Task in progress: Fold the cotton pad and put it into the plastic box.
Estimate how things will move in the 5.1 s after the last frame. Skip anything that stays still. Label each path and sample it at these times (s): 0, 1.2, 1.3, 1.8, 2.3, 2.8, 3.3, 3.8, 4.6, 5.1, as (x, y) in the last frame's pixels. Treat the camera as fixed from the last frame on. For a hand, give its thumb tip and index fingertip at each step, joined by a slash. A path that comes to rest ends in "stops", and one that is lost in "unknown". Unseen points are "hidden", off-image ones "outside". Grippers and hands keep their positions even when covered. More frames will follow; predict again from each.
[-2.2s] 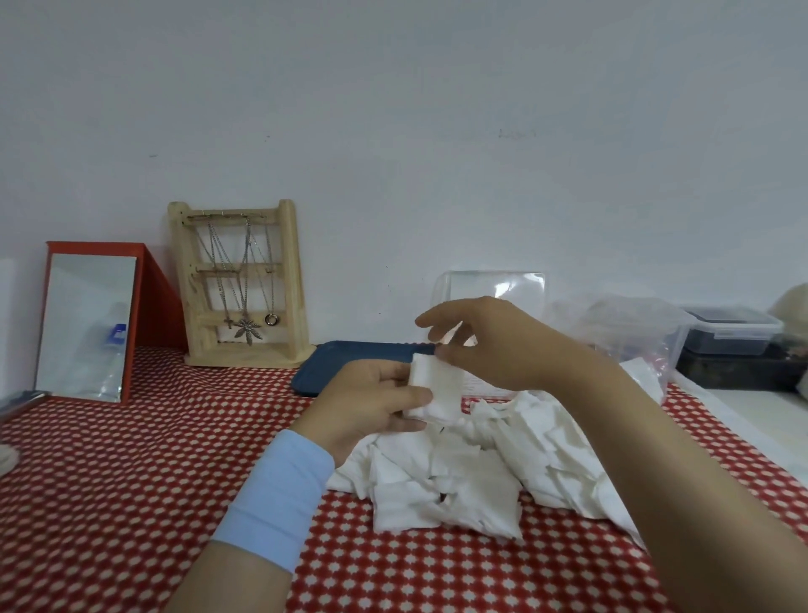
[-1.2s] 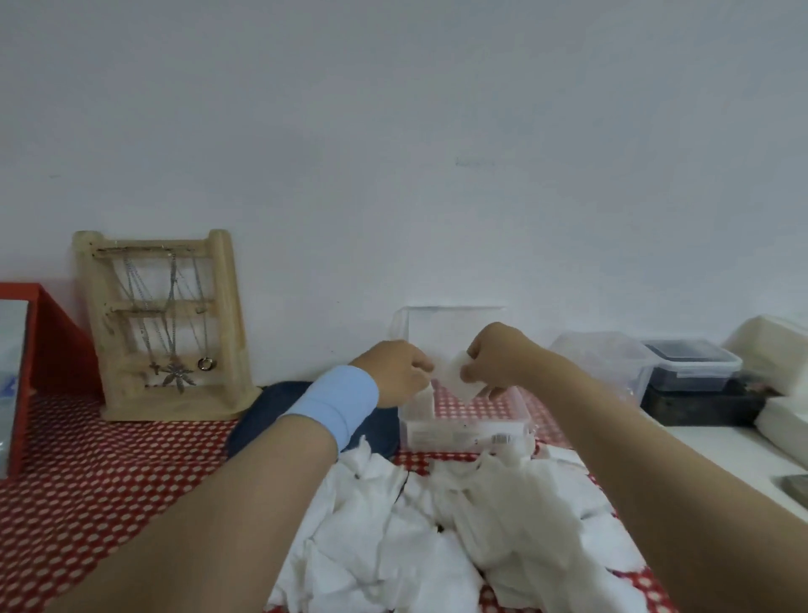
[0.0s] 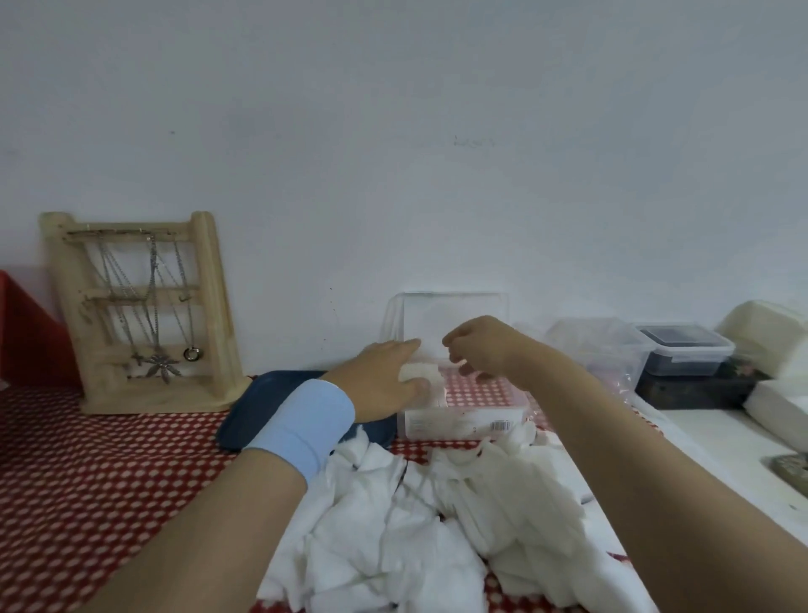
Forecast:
white cotton pad stack: hidden (369, 453) (368, 451) (341, 430) (336, 439) (336, 439) (334, 428) (334, 425) (335, 440) (338, 437)
left hand: (428, 379)/(419, 336) (339, 457)/(340, 432) (327, 430)/(331, 405) (311, 421)/(333, 423) (318, 458)/(323, 426) (321, 451)/(331, 424) (310, 444)/(328, 416) (309, 434)/(323, 418) (318, 445)/(331, 431) (315, 445)/(324, 431)
right hand: (458, 350)/(450, 353) (381, 432)/(366, 437) (377, 428)/(362, 433) (349, 425)/(333, 407) (349, 434)/(359, 417) (341, 434)/(358, 434) (343, 425)/(367, 436) (345, 416)/(372, 436) (340, 428)/(329, 416) (370, 414)/(371, 359)

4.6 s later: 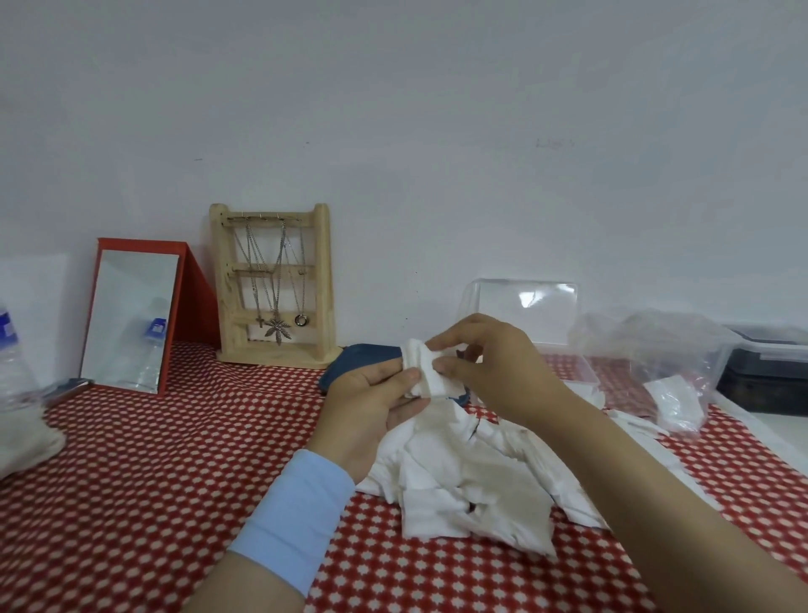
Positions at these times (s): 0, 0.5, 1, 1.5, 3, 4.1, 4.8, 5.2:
white cotton pad stack: (429, 370) (432, 367) (438, 374) (427, 365) (454, 376) (517, 361) (515, 355) (505, 353)
left hand: (415, 373)/(425, 365) (413, 374)/(419, 366) (420, 375)/(430, 366) (413, 372)/(421, 361) (451, 391)/(447, 365) (511, 361)/(502, 332) (526, 356)/(510, 321) (468, 341)/(473, 337)
right hand: (434, 361)/(426, 349) (461, 348)/(463, 305) (446, 361)/(447, 355) (435, 352)/(425, 359) (456, 377)/(449, 359) (529, 332)/(534, 361) (533, 349)/(525, 360) (510, 337)/(501, 336)

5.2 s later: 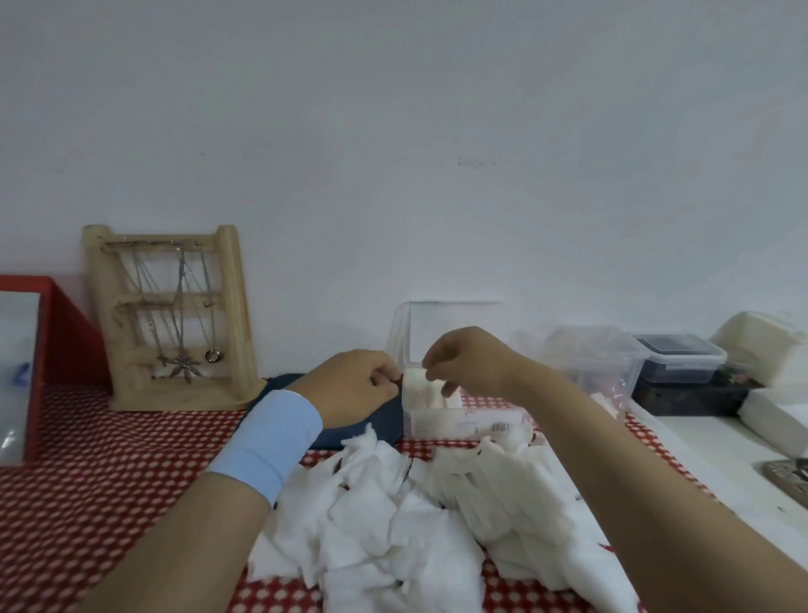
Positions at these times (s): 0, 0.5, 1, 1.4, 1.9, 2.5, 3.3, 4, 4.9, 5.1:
white cotton pad stack: hidden (361, 454) (360, 434) (354, 451) (343, 448) (351, 422) (353, 437) (307, 432) (329, 448) (340, 450)
left hand: (392, 382)/(399, 374) (336, 420)/(341, 403) (360, 432)/(362, 418) (337, 425)/(342, 437) (318, 416)/(323, 398) (332, 424)/(339, 407) (350, 429)/(357, 426) (302, 421)/(313, 429) (319, 435)/(336, 440) (324, 438)/(344, 440)
right hand: (436, 374)/(427, 373) (359, 441)/(355, 432) (364, 427)/(370, 431) (369, 438)/(355, 424) (378, 437)/(335, 396) (356, 452)/(340, 404) (358, 410)/(354, 416) (345, 516)/(343, 488) (345, 449)/(331, 395) (340, 452)/(324, 398)

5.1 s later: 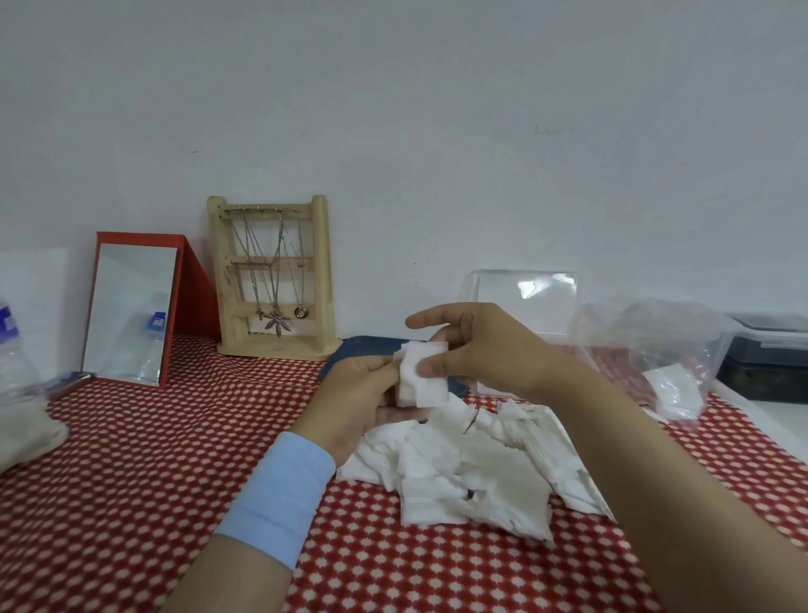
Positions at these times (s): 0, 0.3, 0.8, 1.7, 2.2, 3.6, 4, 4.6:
white cotton pad stack: (422, 374) (426, 375) (411, 378) (391, 365) (387, 363) (400, 367) (403, 371) (398, 375)
white cotton pad: hidden hidden hidden (436, 429) (434, 379) hidden hidden hidden
white cotton pad: hidden hidden hidden hidden hidden (473, 457) (473, 457) (440, 363)
left hand: (407, 364)/(424, 369) (415, 355)/(430, 369) (409, 363)/(421, 376) (383, 350)/(390, 361) (382, 353)/(388, 369) (396, 362)/(402, 364) stops
right hand: (423, 371)/(410, 328) (418, 369)/(412, 321) (425, 330)/(429, 330) (435, 405)/(437, 405) (441, 363)/(423, 360) (447, 403)/(449, 402) (476, 467)/(472, 454) (435, 348)/(433, 348)

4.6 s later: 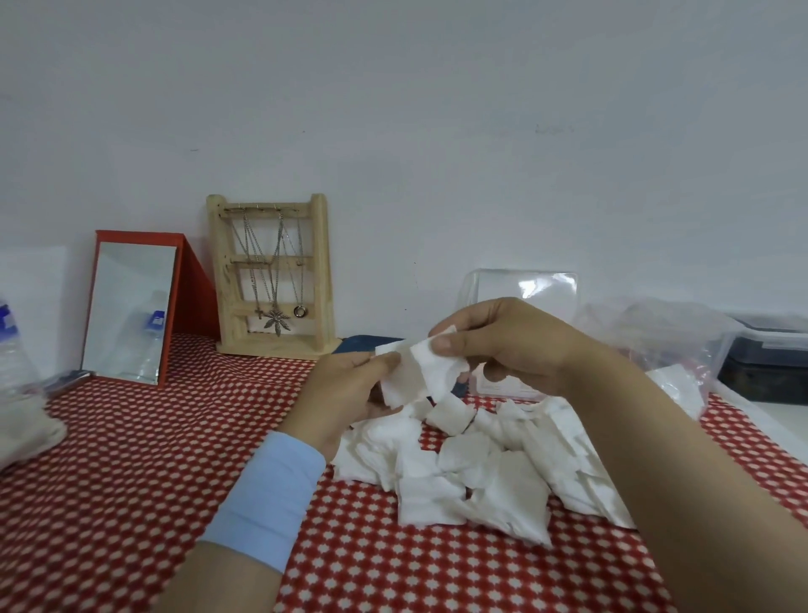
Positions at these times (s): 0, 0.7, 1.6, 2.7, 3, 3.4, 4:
white cotton pad stack: (396, 374) (419, 368) (390, 367) (426, 377) (475, 335) (551, 328) (526, 346)
white cotton pad: (451, 415) (451, 415) (439, 385) hidden hidden hidden hidden
left hand: (396, 358)/(405, 366) (409, 348)/(420, 364) (376, 357)/(385, 361) (422, 387)/(411, 347) (447, 346)/(428, 310) (514, 324)/(511, 313) (523, 350)/(512, 324)
right hand: (433, 347)/(430, 347) (404, 343)/(426, 341) (446, 381)/(455, 383) (423, 369)/(417, 363) (479, 327)/(480, 335) (554, 323)/(571, 332) (536, 324)/(541, 347)

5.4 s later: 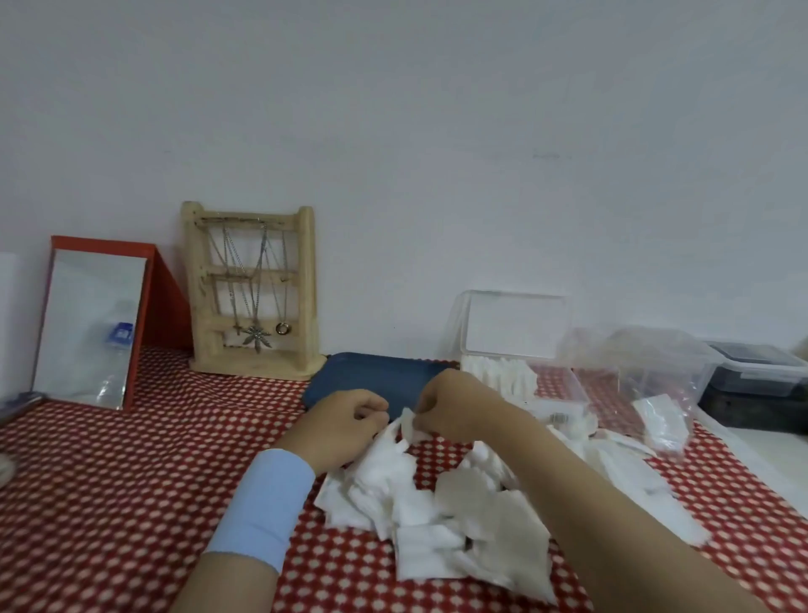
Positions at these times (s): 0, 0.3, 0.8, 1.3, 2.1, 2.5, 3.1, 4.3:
white cotton pad stack: (412, 426) (412, 389) (405, 405) (373, 387) (369, 394) (370, 398) (392, 406) (310, 387)
left hand: (384, 408)/(390, 402) (380, 369)/(401, 371) (387, 400)/(397, 412) (365, 389)/(375, 391) (370, 391)/(377, 388) (372, 394)/(378, 394) (375, 381)/(385, 395) (295, 383)/(306, 394)
right hand: (419, 418)/(430, 430) (424, 385)/(420, 396) (407, 368)/(396, 402) (411, 388)/(398, 383) (412, 388)/(404, 389) (416, 382)/(413, 389) (408, 397)/(408, 400) (340, 420)/(352, 413)

